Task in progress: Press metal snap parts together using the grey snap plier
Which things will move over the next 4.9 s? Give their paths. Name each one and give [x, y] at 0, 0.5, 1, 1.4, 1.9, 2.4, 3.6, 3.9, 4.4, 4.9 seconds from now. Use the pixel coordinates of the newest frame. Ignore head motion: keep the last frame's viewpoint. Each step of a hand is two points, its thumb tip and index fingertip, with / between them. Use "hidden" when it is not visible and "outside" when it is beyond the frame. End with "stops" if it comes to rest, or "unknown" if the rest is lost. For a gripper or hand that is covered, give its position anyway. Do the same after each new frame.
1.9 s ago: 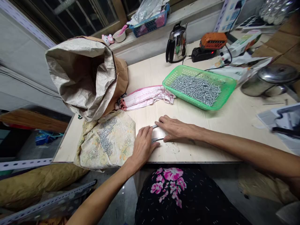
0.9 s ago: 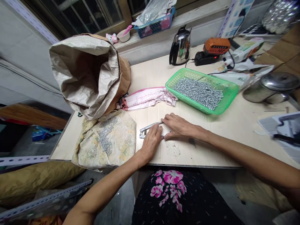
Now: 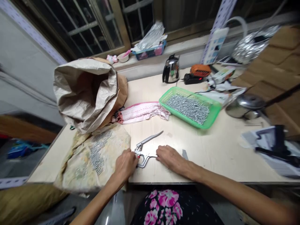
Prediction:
grey metal snap plier: [146, 152] [147, 151] [146, 153] [146, 153] [146, 152] [146, 151] [147, 152] [147, 152] [148, 152] [158, 150]
left hand: [134, 158]/[134, 163] [133, 112]/[134, 105] [97, 156]/[98, 159] [97, 155]/[99, 155] [137, 159]/[137, 161] [137, 155]/[136, 156] [144, 163]/[137, 164] [144, 163]/[137, 164] [143, 159]/[140, 159] [160, 156]/[160, 148]
right hand: [157, 157]/[159, 158] [159, 156]/[160, 159] [158, 157]/[161, 160] [158, 157]/[161, 160] [161, 154]/[161, 161] [160, 153]/[160, 159] [159, 157]/[160, 157] [159, 161]/[154, 136] [159, 157]/[155, 144] [163, 155]/[162, 148]

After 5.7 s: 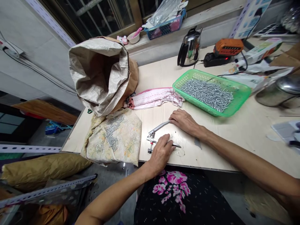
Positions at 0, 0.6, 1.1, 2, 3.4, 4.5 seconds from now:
left hand: [174, 149]/[176, 145] [146, 143]/[145, 145] [161, 110]/[158, 106] [118, 128]/[117, 129] [151, 146]/[149, 149] [154, 147]/[149, 150]
right hand: [171, 120]/[171, 122] [168, 143]/[170, 143] [169, 144]/[170, 144] [169, 144]/[171, 147] [172, 143]/[172, 149] [172, 145]/[168, 126]

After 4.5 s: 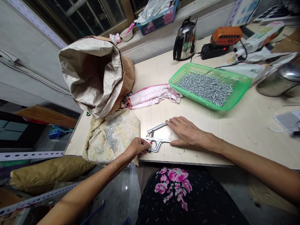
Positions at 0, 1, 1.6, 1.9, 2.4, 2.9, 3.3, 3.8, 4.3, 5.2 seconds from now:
grey metal snap plier: [157, 137] [167, 136] [157, 136] [158, 136] stops
left hand: [153, 146]/[149, 149] [170, 139]/[168, 137] [175, 147]/[176, 140] [163, 146]/[161, 142] [148, 133]/[147, 137] [120, 115]/[122, 116] [113, 130]/[112, 134] [116, 131]/[117, 132] [150, 145]/[151, 146] [153, 145]/[150, 151]
right hand: [171, 142]/[166, 124] [173, 136]/[174, 137] [170, 121]/[169, 121] [168, 125]/[168, 122] [170, 141]/[171, 141] [171, 140]/[172, 142] [170, 141]/[172, 143] [170, 140]/[172, 141] [172, 142]/[174, 145] [169, 148]/[167, 132]

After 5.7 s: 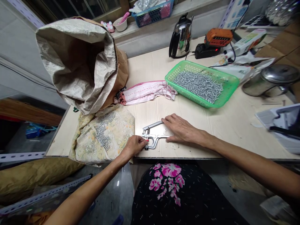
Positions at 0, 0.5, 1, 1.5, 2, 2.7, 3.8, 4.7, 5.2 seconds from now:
grey metal snap plier: [154, 133] [162, 131] [156, 127] [155, 132] [152, 134] [153, 137] [152, 135] stops
left hand: [148, 142]/[144, 150] [165, 138]/[166, 126] [164, 136]/[165, 130] [157, 139]/[156, 138] [142, 132]/[142, 136] [104, 127]/[106, 129] [143, 141]/[144, 142] [146, 142]/[145, 144] [145, 140]/[143, 142]
right hand: [166, 140]/[162, 124] [170, 139]/[166, 127] [168, 134]/[165, 124] [167, 124]/[167, 122] [166, 139]/[167, 140] [167, 140]/[167, 141] [168, 140]/[168, 145] [166, 143]/[164, 122] [167, 140]/[162, 127]

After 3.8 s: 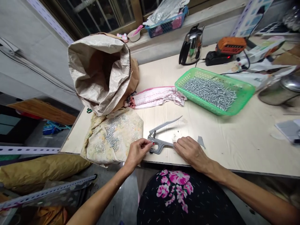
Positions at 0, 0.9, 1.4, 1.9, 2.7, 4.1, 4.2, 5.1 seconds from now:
grey metal snap plier: [160, 139] [161, 138] [161, 138] [172, 138] [160, 136] [160, 141] stops
left hand: [152, 144]/[152, 146] [153, 145]/[152, 148] [153, 144]/[151, 146] [174, 144]/[173, 136] [178, 151]/[178, 145] [113, 119]/[115, 120] [117, 120]/[119, 122] [147, 140]/[148, 139]
right hand: [177, 146]/[177, 150] [175, 148]/[172, 127] [175, 145]/[171, 132] [177, 144]/[179, 137] [175, 122]/[176, 123] [174, 146]/[175, 148] stops

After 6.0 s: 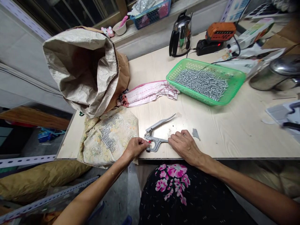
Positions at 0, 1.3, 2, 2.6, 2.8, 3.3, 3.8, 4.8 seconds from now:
grey metal snap plier: [157, 136] [162, 138] [167, 135] [154, 134] stops
left hand: [150, 144]/[148, 147] [165, 147]/[164, 131] [169, 137]/[165, 139] [148, 139]/[143, 144] [147, 141]/[144, 145] [140, 142]/[138, 145] [151, 69]/[146, 55] [111, 128]/[112, 130]
right hand: [172, 140]/[172, 145] [169, 145]/[163, 130] [170, 135]/[172, 137] [166, 141]/[167, 138] [165, 139]/[166, 140] [166, 138]/[166, 140] [168, 137]/[168, 140] [166, 139]/[167, 140]

